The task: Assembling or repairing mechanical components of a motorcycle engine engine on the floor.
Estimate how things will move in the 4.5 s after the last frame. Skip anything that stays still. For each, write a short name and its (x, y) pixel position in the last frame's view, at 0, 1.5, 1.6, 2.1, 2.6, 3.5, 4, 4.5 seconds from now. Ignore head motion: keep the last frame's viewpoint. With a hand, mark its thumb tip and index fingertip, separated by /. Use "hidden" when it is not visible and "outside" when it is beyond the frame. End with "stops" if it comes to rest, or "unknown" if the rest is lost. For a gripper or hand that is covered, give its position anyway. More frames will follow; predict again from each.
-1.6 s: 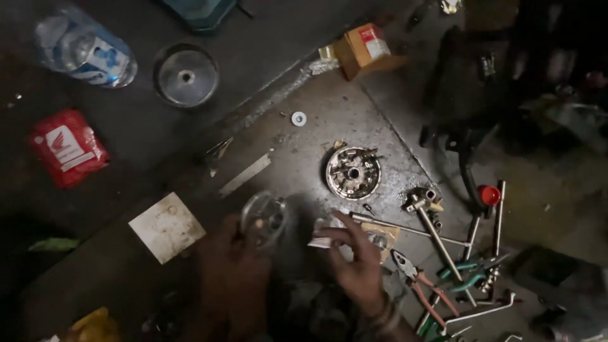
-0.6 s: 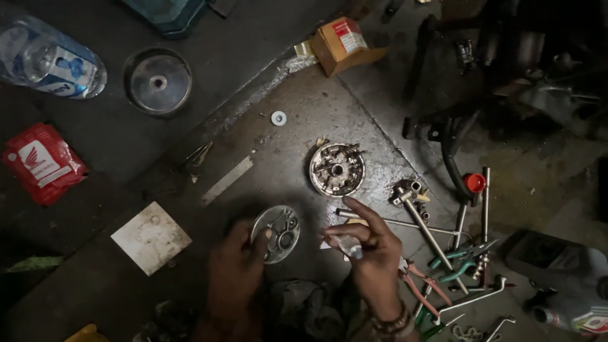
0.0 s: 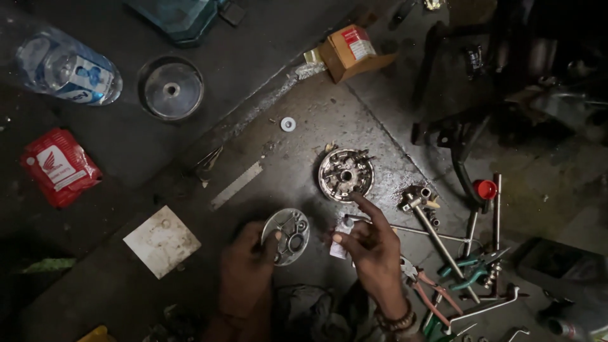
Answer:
small white sealant tube: (341, 238) (344, 244) (345, 244) (345, 244) (340, 244) (319, 220) stops
left hand: (275, 235)/(271, 228) (275, 236)/(271, 231) (274, 236)/(271, 230) (271, 237)/(267, 229) (270, 236)/(268, 227) (281, 256)/(272, 238) (281, 263)/(272, 251) (285, 266)/(277, 254)
right hand: (334, 239)/(354, 196) (340, 237)/(349, 199) (340, 237)/(348, 201) (343, 234)/(344, 205) (339, 236)/(344, 208) (329, 278)/(319, 226) (332, 283)/(314, 224) (305, 297)/(311, 224)

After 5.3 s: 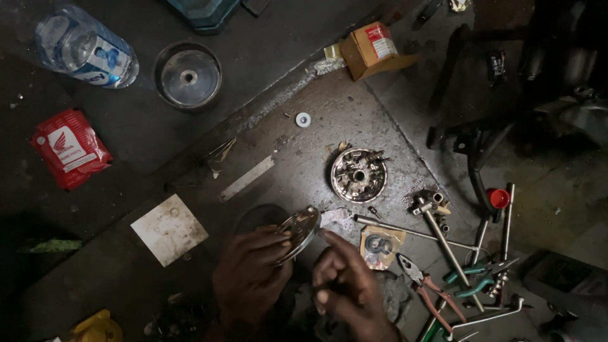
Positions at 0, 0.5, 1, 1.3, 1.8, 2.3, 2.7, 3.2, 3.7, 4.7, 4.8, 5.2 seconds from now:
round metal cover plate: (297, 235) (299, 231) (304, 249) (317, 250) (309, 241) (305, 242) (300, 238) (302, 241) (296, 241) (288, 235) (296, 237) (295, 239)
left hand: (293, 255)/(287, 249) (294, 257)/(289, 239) (303, 261)/(304, 247) (303, 265)/(297, 239) (292, 269)/(287, 246) (292, 272)/(284, 249) (293, 266)/(283, 250) (293, 274)/(284, 249) (296, 273)/(292, 273) (290, 265)/(289, 254) (291, 266)/(286, 250) (291, 266)/(284, 252)
right hand: (323, 292)/(327, 232) (313, 298)/(303, 252) (322, 253)/(334, 213) (331, 254)/(343, 221) (330, 275)/(347, 225) (318, 281)/(328, 232) (330, 262)/(340, 216) (315, 281)/(318, 236) (311, 277)/(318, 223) (321, 248)/(306, 223) (326, 244)/(318, 212) (325, 280)/(334, 228)

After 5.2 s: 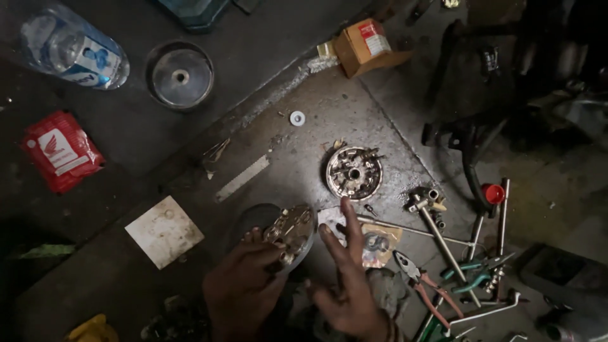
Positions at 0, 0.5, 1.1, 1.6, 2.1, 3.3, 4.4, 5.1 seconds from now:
round metal cover plate: (289, 237) (293, 240) (315, 251) (300, 217) (285, 183) (313, 218) (289, 204) hidden
grey rag: (386, 290) (386, 290) (386, 290) (386, 290) hidden (361, 285) (375, 292) hidden
left hand: (286, 264)/(277, 252) (291, 268)/(279, 252) (301, 275)/(287, 265) (269, 248)/(266, 228) (282, 201)/(278, 178) (305, 231)/(306, 214) (276, 214)/(277, 204) unknown
right hand: (320, 278)/(327, 226) (322, 271)/(328, 218) (322, 243)/(330, 199) (318, 319)/(313, 282) unknown

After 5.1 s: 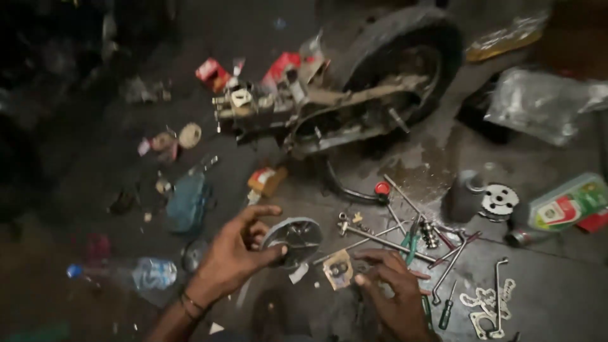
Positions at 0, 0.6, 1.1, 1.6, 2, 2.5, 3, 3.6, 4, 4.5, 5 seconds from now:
round metal cover plate: (293, 243) (368, 333) outside outside outside outside (321, 286) (322, 255) (315, 210) (310, 201) (313, 208)
left hand: (281, 253)/(280, 214) outside/(351, 316) outside outside outside/(380, 322) outside/(338, 279) (315, 291)/(293, 249) (312, 252)/(301, 224) (303, 214)/(294, 199) (299, 202)/(293, 191) (305, 215)/(298, 204)
right hand: (361, 276)/(368, 277) (422, 321)/(420, 303) outside outside outside (443, 304)/(431, 315) (419, 330)/(411, 332) (412, 299)/(404, 299) (374, 252)/(374, 250) (361, 301)/(359, 298) (313, 217)/(315, 207)

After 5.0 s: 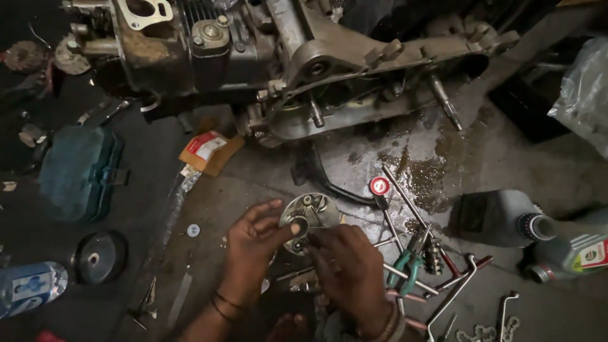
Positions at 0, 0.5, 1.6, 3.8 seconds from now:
round metal cover plate: (310, 223) (320, 222) (290, 261) (315, 232)
red-handled pliers: (404, 304) (404, 304) (378, 302) (348, 297)
left hand: (295, 230)/(283, 202) (304, 232)/(289, 204) (264, 269)/(259, 246) (296, 247)/(285, 217)
right hand: (311, 249)/(315, 234) (316, 245)/(323, 237) (380, 332)/(380, 304) (340, 334)/(328, 322)

